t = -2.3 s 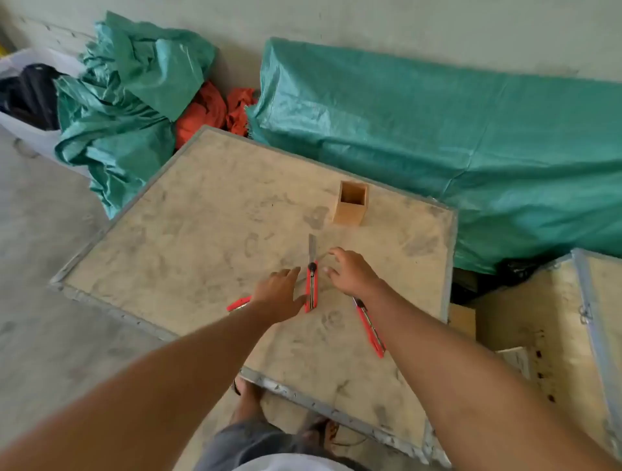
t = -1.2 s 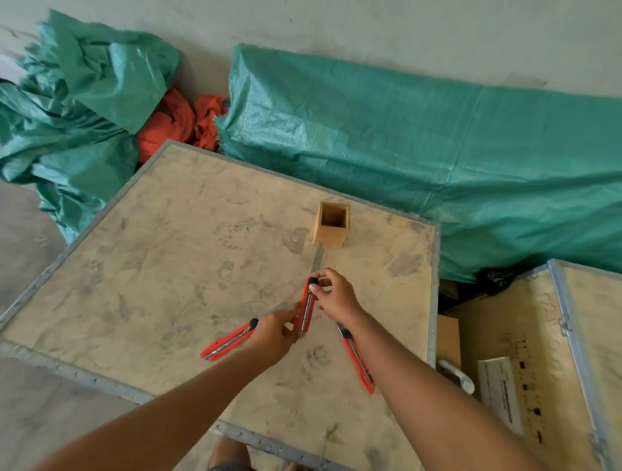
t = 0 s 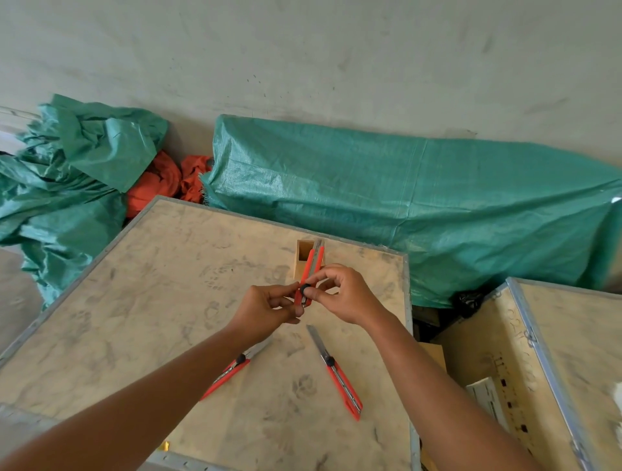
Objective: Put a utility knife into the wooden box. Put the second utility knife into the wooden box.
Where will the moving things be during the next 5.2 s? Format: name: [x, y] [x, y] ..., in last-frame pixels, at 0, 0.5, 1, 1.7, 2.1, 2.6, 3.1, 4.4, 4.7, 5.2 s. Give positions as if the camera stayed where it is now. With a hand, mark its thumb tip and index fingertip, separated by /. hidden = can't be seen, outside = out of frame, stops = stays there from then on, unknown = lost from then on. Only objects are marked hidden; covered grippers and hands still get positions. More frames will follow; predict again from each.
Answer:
red utility knife: [310, 273] [317, 264] [325, 251] [323, 236] [317, 246] stops
red utility knife: [224, 377] [224, 377] [224, 377] [224, 377] [224, 377] [224, 377] [224, 376] [316, 245] [325, 241] [330, 236]
left hand: [299, 311]/[302, 286] [305, 304]/[307, 279] [312, 287]/[316, 262] [300, 264]/[301, 248] [302, 262]/[297, 245] [245, 330]/[241, 318] [216, 397]/[220, 377] [304, 279]/[305, 254] [311, 276]/[312, 251] [320, 274]/[321, 250]
right hand: [306, 291]/[306, 283] [308, 283]/[314, 274] [329, 252]/[327, 244] [325, 240]/[323, 232] [323, 251]/[320, 243] [268, 322]/[269, 317] [237, 366]/[242, 358] [315, 263]/[311, 253] [319, 261]/[317, 252] [324, 254]/[325, 245]

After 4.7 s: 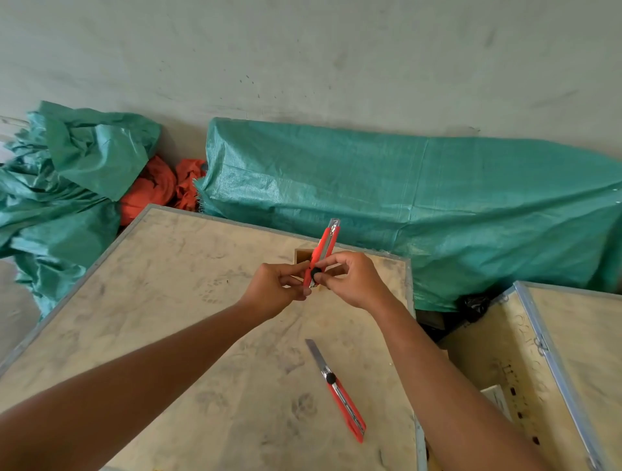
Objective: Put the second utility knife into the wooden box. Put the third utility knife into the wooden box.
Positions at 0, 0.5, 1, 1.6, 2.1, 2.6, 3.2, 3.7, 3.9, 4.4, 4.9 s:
red utility knife: [322, 254] [326, 249] [328, 250] [326, 239] [319, 252] stops
red utility knife: [345, 406] [345, 406] [345, 406] [345, 406] [345, 406] [345, 406] [345, 406] [340, 405] [333, 386] [324, 325] [317, 293]
left hand: [308, 294]/[308, 266] [317, 291]/[318, 264] [319, 288]/[318, 263] [304, 270]/[301, 245] [302, 271]/[297, 248] [306, 275]/[297, 255] [329, 395]/[315, 374] [331, 410]/[334, 394] [324, 396]/[331, 368] [313, 344]/[320, 318] [306, 315]/[314, 300]
right hand: [316, 277]/[314, 266] [321, 270]/[321, 259] [319, 267]/[329, 262] [331, 242]/[329, 228] [323, 251]/[320, 241] [329, 262]/[323, 253] [340, 356]/[330, 349] [335, 381]/[331, 374] [335, 360]/[331, 354] [334, 303]/[330, 293] [319, 313]/[312, 302]

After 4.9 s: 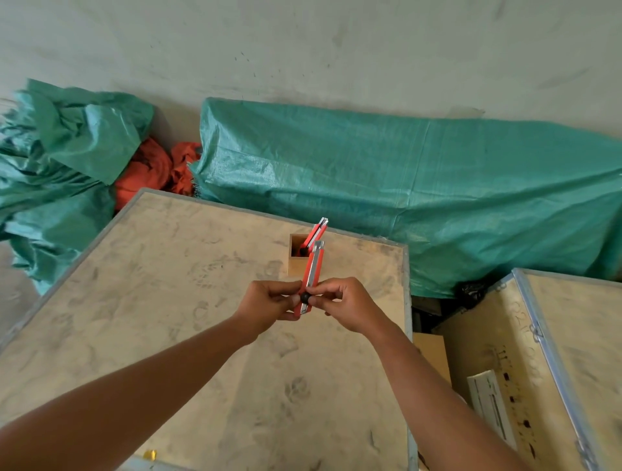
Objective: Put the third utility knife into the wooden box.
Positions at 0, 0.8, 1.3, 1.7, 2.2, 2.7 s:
red utility knife: [310, 279] [326, 270] [315, 258] [314, 225] [301, 235] [297, 236]
left hand: [298, 301]/[306, 286] [314, 297]/[323, 278] [303, 285]/[312, 265] [295, 256]/[301, 237] [296, 258]/[293, 243] [300, 252]/[295, 232]
right hand: [311, 299]/[305, 287] [323, 287]/[324, 274] [322, 262]/[319, 251] [314, 237]/[313, 224] [310, 246]/[303, 235] [308, 240]/[309, 228]

